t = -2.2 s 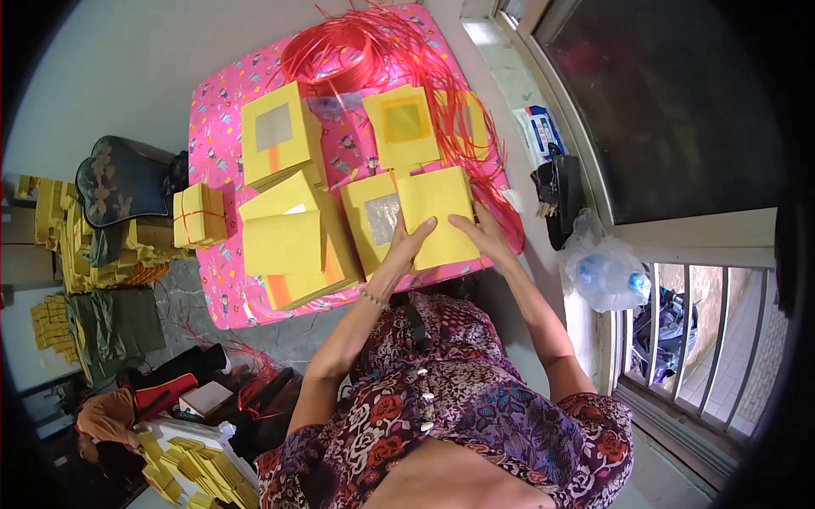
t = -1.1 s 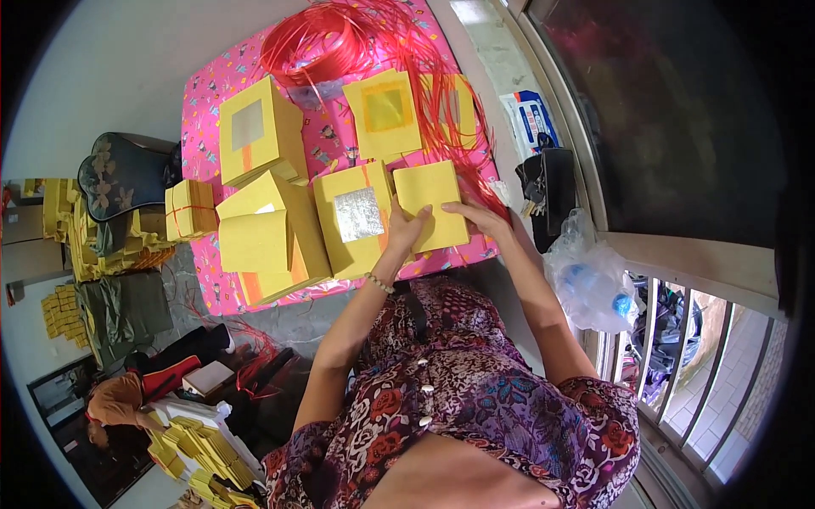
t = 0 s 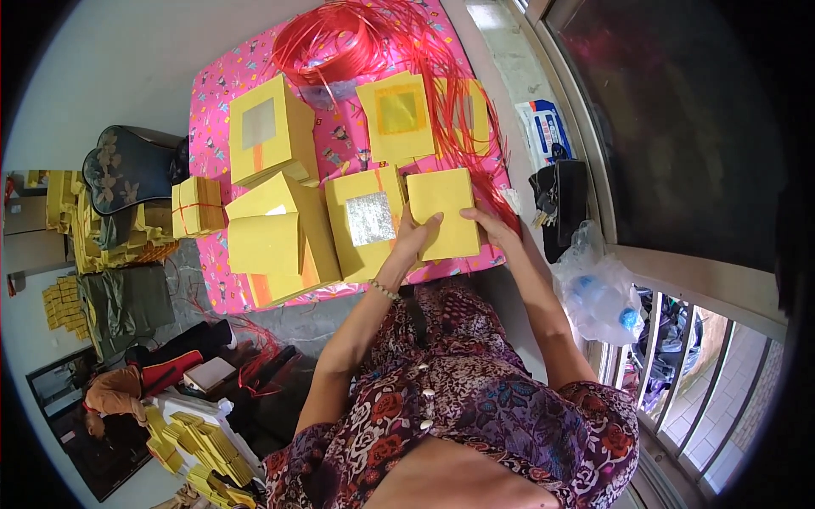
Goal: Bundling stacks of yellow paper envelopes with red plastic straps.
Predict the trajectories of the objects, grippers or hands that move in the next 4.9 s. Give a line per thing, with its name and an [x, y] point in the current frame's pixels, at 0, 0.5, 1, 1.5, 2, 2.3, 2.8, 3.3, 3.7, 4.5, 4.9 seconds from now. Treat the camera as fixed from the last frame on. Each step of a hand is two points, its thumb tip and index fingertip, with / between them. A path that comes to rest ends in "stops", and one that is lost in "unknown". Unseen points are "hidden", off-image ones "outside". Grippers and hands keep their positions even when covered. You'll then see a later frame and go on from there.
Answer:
stack of yellow paper envelopes: [443, 214] [419, 226] [355, 261] [339, 272] [328, 272] [325, 271] [321, 269] [368, 242] [369, 225] stops
left hand: [442, 213]/[425, 197] [412, 252]/[405, 213] unknown
right hand: [461, 212]/[458, 202] [437, 253]/[470, 182] [397, 307]/[418, 213] [396, 320]/[407, 229] [390, 316]/[400, 224] unknown

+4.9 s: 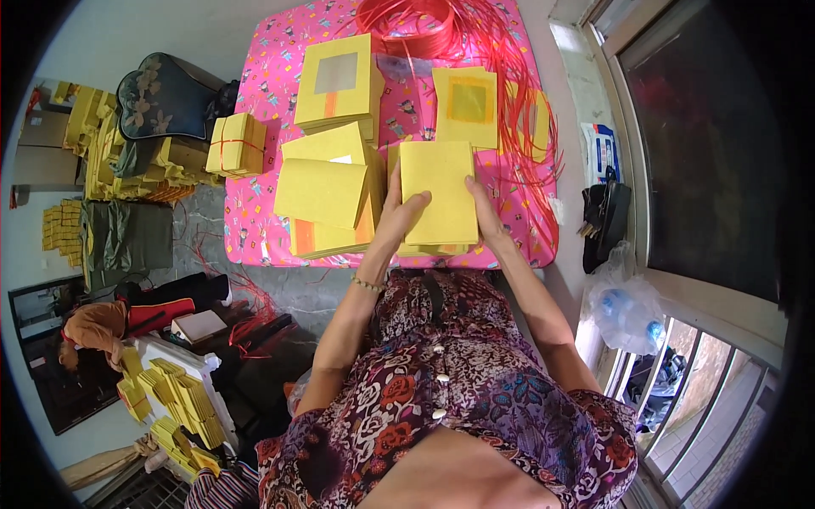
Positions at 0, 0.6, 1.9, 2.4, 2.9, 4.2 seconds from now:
red plastic strap: hidden hidden hidden hidden [488, 162] [448, 166]
left hand: [428, 196]/[406, 159] [433, 109]/[424, 104] [447, 126]/[444, 153] [433, 112]/[438, 102] [455, 147]/[467, 148] [393, 144]/[413, 139]
right hand: [466, 181]/[458, 168] [468, 266]/[466, 261] [437, 259]/[431, 247] [488, 180]/[490, 172] [503, 172]/[510, 172] [498, 163]/[478, 163]

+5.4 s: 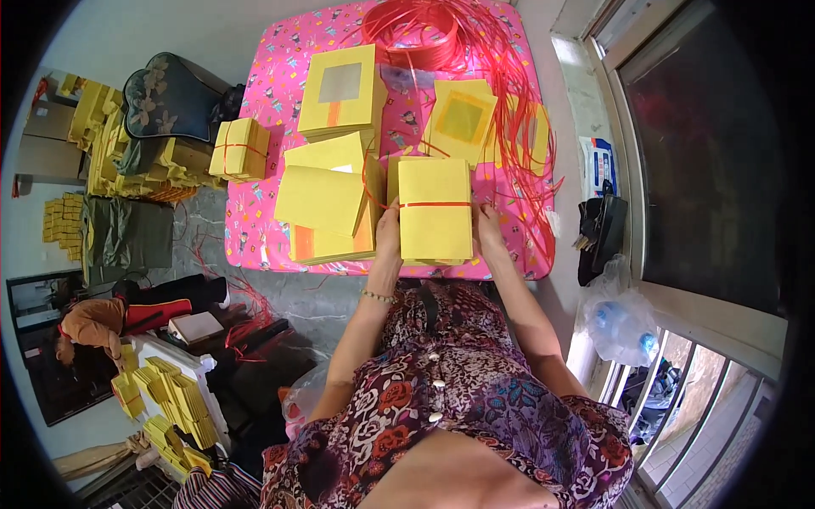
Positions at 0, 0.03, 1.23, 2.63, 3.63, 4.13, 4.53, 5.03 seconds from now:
stack of yellow paper envelopes: [436, 210] [436, 210] [431, 213] [450, 201] [434, 208] [435, 200] stops
red plastic strap: [436, 204] [436, 204] [424, 212] [449, 122] [407, 183] [430, 195] [438, 197] [436, 201]
left hand: [395, 202]/[410, 197] [396, 202]/[411, 198] [391, 210]/[402, 211] [383, 169]/[398, 155] [420, 220]/[423, 209] [430, 204]/[437, 186] [432, 196]/[439, 193] [433, 200]/[440, 193]
right hand: [471, 200]/[463, 204] [469, 200]/[462, 206] [461, 207]/[458, 215] [469, 146]/[463, 151] [430, 167]/[428, 169] [432, 209]/[438, 195] [450, 247]/[448, 165] [456, 242]/[445, 164]

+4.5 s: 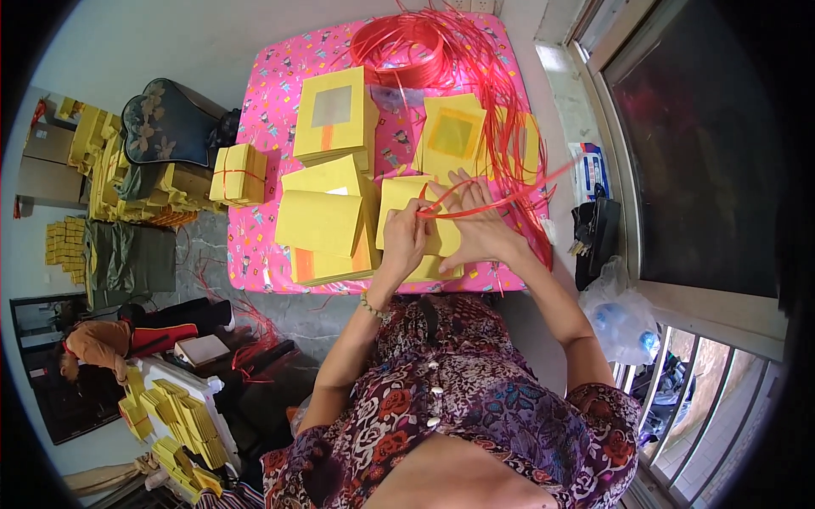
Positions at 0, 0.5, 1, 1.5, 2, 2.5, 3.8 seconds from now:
red plastic strap: [430, 214] [428, 218] [429, 221] [423, 224] [419, 227] [431, 220] [429, 206]
right hand: [446, 262]/[437, 181] [451, 257]/[435, 181] [438, 251]/[441, 181] [466, 218]/[484, 188] [471, 212]/[480, 181] [431, 227]/[426, 212] [473, 318]/[474, 307]

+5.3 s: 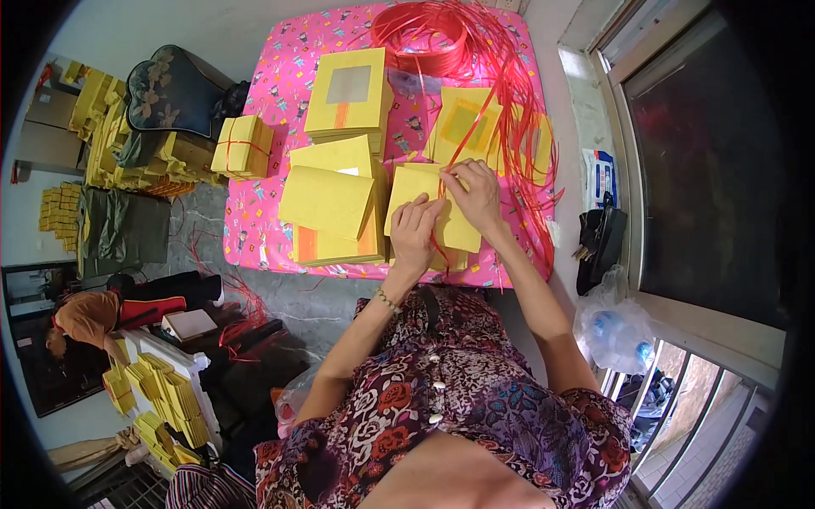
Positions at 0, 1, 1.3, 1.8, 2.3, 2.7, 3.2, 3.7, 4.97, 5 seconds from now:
stack of yellow paper envelopes: [436, 210] [433, 208] [433, 208] [436, 210] [434, 211] [435, 212] [430, 214] [426, 214] [458, 219] [458, 215]
red plastic strap: [442, 191] [441, 192] [443, 198] [440, 195] [438, 197] [437, 205] [433, 211] [426, 209] [457, 227] [456, 229]
left hand: [435, 217]/[441, 200] [430, 209]/[435, 195] [428, 210]/[430, 201] [419, 231]/[430, 220] [417, 229]/[426, 222] [412, 228]/[423, 222] [396, 209]/[403, 208] [386, 203]/[383, 193] [401, 193]/[410, 186] [399, 192]/[409, 185]
right hand: [445, 176]/[452, 174] [449, 187]/[455, 182] [472, 175]/[475, 177] [450, 166]/[457, 171] [455, 166]/[459, 172] [496, 201]/[495, 204] [471, 215]/[467, 220] [466, 216]/[468, 225] [508, 193]/[498, 189] [511, 189]/[502, 185]

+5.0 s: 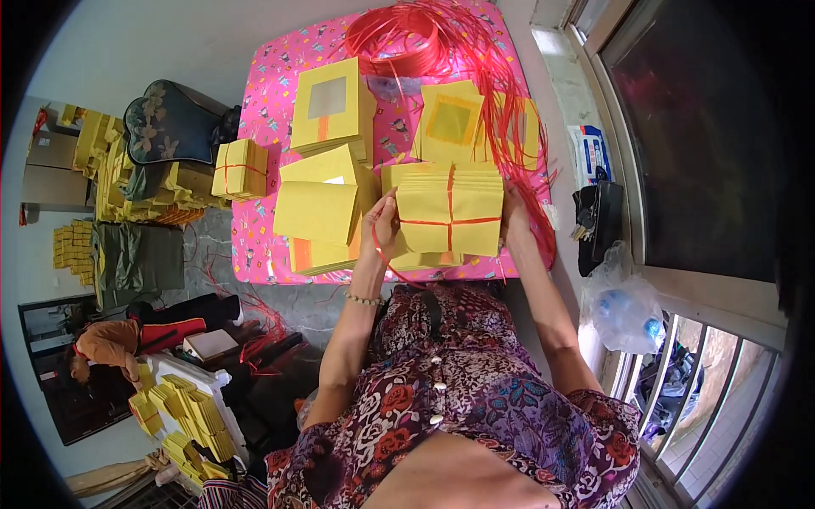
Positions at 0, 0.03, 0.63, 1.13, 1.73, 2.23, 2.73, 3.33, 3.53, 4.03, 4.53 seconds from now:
stack of yellow paper envelopes: [450, 214] [448, 210] [435, 190] [437, 196] [437, 207] stops
red plastic strap: [450, 223] [448, 224] [439, 187] [441, 195] [457, 188] [471, 194] [472, 192] [475, 197] [472, 198] [472, 205] [467, 200]
left hand: [389, 196]/[398, 189] [387, 196]/[397, 188] [372, 200]/[377, 187] [377, 207]/[382, 194] [454, 189]/[455, 184] [468, 202]/[467, 190] [470, 202]/[471, 193] [472, 199]/[483, 184] [472, 201]/[475, 190] [467, 220]/[475, 218] [477, 212]/[478, 209]
right hand: [497, 182]/[487, 179] [499, 177]/[490, 174] [480, 151]/[476, 154] [486, 175]/[484, 178] [478, 201]/[476, 200] [486, 203]/[482, 193] [483, 191]/[479, 185] [480, 197]/[478, 195] [477, 191]/[482, 191] [480, 189]/[489, 201] [477, 188]/[487, 201]

